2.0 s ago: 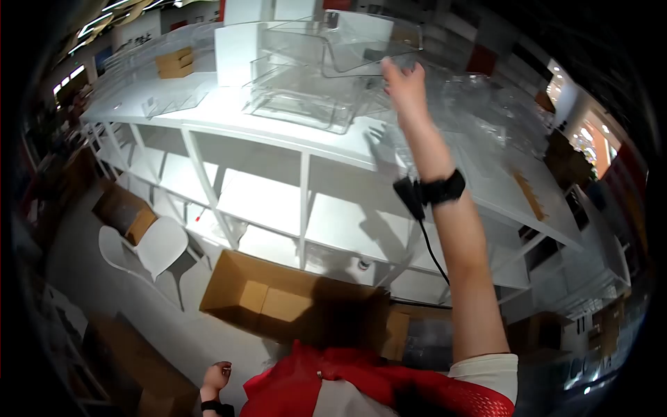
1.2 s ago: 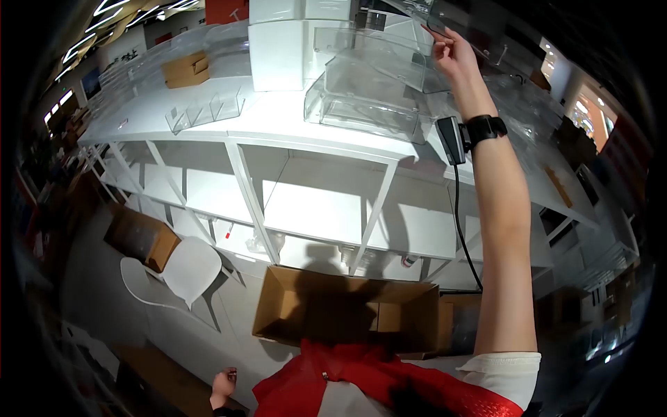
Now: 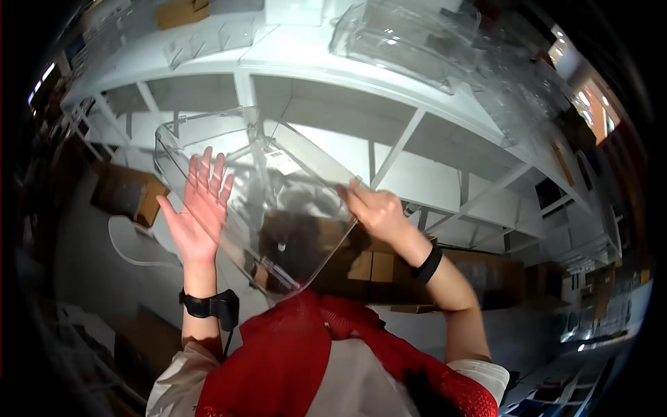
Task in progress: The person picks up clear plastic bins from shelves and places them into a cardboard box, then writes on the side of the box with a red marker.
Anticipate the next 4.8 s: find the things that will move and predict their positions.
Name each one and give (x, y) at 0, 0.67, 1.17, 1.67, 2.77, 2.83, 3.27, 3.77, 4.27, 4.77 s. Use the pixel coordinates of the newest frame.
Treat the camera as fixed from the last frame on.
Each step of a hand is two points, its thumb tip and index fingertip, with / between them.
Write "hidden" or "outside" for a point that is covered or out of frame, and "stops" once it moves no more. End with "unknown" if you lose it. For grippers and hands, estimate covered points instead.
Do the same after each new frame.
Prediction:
large clear open-front bin: (261, 198) (214, 197) (221, 199) (228, 187) (250, 183) (237, 191) (163, 239) (169, 241) (168, 231) (172, 250)
shallow clear plastic tray: (419, 23) (419, 23) (419, 23) (419, 23) (419, 23) (419, 23) (419, 23) outside outside (191, 69)
left hand: (166, 186)/(193, 153) (123, 224)/(124, 240) (114, 216)/(116, 242) (126, 202)/(140, 179) (202, 244)/(210, 219) (193, 255)/(201, 227) (157, 304)/(152, 280) (164, 305)/(162, 290) (164, 298)/(164, 287) (170, 314)/(170, 310)
right hand: (354, 199)/(347, 188) (336, 219)/(319, 217) (353, 228)/(332, 227) (332, 208)/(330, 204) (295, 226)/(280, 209) (296, 229)/(279, 211) (485, 49)/(520, 56) outside/(461, 2) (504, 18)/(493, 14) (429, 39)/(407, 48)

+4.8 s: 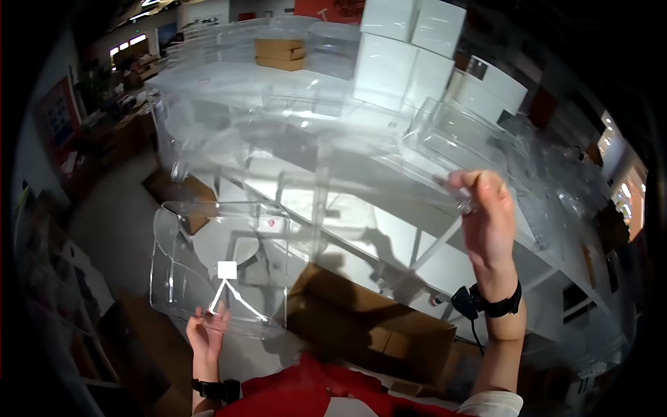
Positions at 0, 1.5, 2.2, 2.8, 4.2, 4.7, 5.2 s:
large clear open-front bin: (221, 268) (117, 161) (234, 53) (243, 67) hidden hidden hidden
shallow clear plastic tray: (313, 151) (228, 75) (242, 74) (242, 74) hidden hidden hidden
clear divided organizer: (304, 102) (304, 102) (304, 102) (302, 100) (212, 220) (214, 271) (264, 335)
left hand: (201, 318)/(202, 315) (97, 194)/(106, 189) (209, 39)/(215, 45) (221, 45)/(221, 53) (196, 207)/(209, 205) (197, 244)/(219, 236) (251, 325)/(265, 318)
right hand: (483, 178)/(466, 182) (235, 80)/(238, 84) (233, 108)/(238, 86) (292, 107)/(294, 89) (197, 231)/(196, 220) (217, 300)/(233, 289) (250, 357)/(261, 357)

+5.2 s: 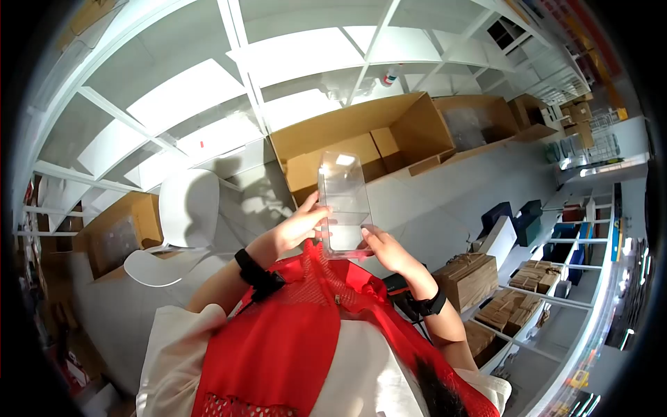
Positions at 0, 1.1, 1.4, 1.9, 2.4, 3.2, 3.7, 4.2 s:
clear divided organizer: (344, 205) (300, 171) (294, 179) stops
clear rectangular bin: hidden hidden hidden hidden (328, 84) (311, 91) (322, 127) (326, 162)
small clear labeled box: hidden hidden hidden hidden hidden hidden (333, 130) (325, 165)
left hand: (330, 208)/(322, 195) (292, 192)/(286, 188) (291, 195)/(290, 193) (290, 193)/(289, 192) (290, 189)/(286, 185) stops
right hand: (363, 234)/(361, 226) (314, 179)/(316, 179) (303, 189)/(301, 177) (308, 181)/(306, 172) (331, 82)/(333, 86) (314, 84)/(313, 90) (340, 137)/(338, 131) (337, 166)/(340, 167)

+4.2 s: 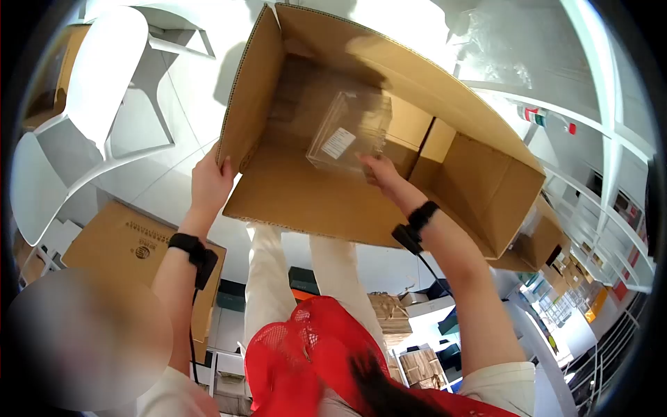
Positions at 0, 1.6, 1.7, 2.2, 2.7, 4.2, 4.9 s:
clear rectangular bin: (349, 130) (325, 119) (357, 129) outside hidden hidden outside
small clear labeled box: (342, 141) (326, 107) (321, 103) (299, 86) stops
right hand: (359, 158)/(362, 158) (350, 148)/(351, 153) (395, 170)/(385, 168) (428, 9)/(425, 8) (345, 100)/(334, 84) (366, 121)/(364, 111) (522, 49)/(504, 44)

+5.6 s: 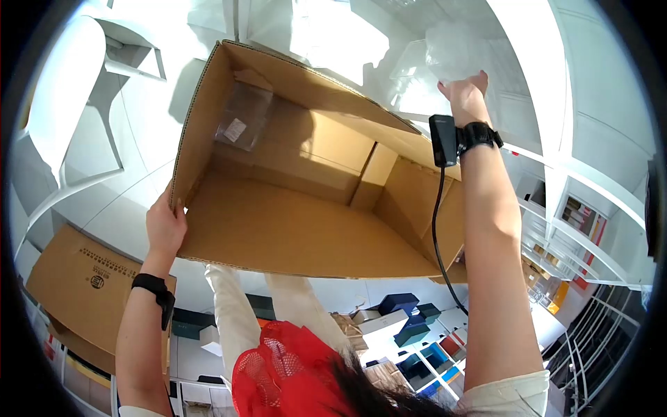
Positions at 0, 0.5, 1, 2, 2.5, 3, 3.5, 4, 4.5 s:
plastic-wrapped clear bin: (443, 65) (379, 102) (278, 165) (247, 119) stops
plastic-wrapped clear bin: hidden hidden (430, 76) (430, 76) (430, 76) (426, 72) (428, 70) (400, 47) (307, 158)
left hand: (177, 202)/(175, 179) (176, 202)/(175, 179) (174, 202)/(174, 179) (172, 202)/(172, 193) (175, 201)/(174, 181) (175, 201)/(175, 182) (174, 201)/(173, 182) (175, 200)/(174, 180) (168, 197)/(168, 179)
right hand: (454, 67)/(445, 66) (444, 125)/(425, 113) (299, 177)/(303, 167) (259, 143)/(271, 130) (435, 74)/(415, 79) (434, 83)/(420, 84) (442, 88)/(423, 89) (443, 69)/(413, 67) (351, 190)/(337, 182)

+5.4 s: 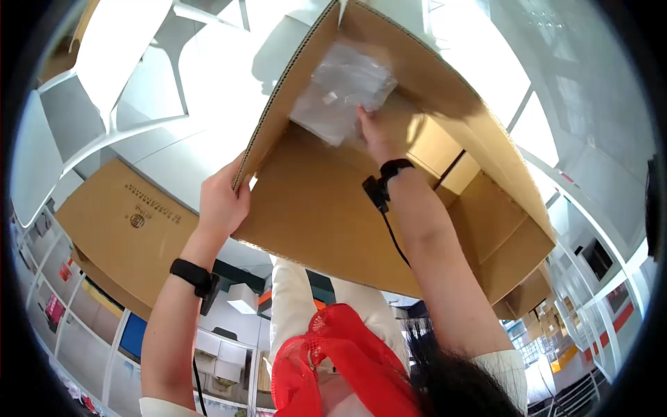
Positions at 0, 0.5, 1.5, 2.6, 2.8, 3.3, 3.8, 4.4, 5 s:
clear rectangular bin: (453, 26) (453, 26) (453, 26) (453, 26) (453, 26) (453, 26) (455, 18) (473, 22) (406, 205)
right hand: (356, 109)/(363, 114) (337, 118)/(338, 124) (605, 73)/(590, 74) (604, 77)/(582, 57) (610, 72)/(578, 54) unknown

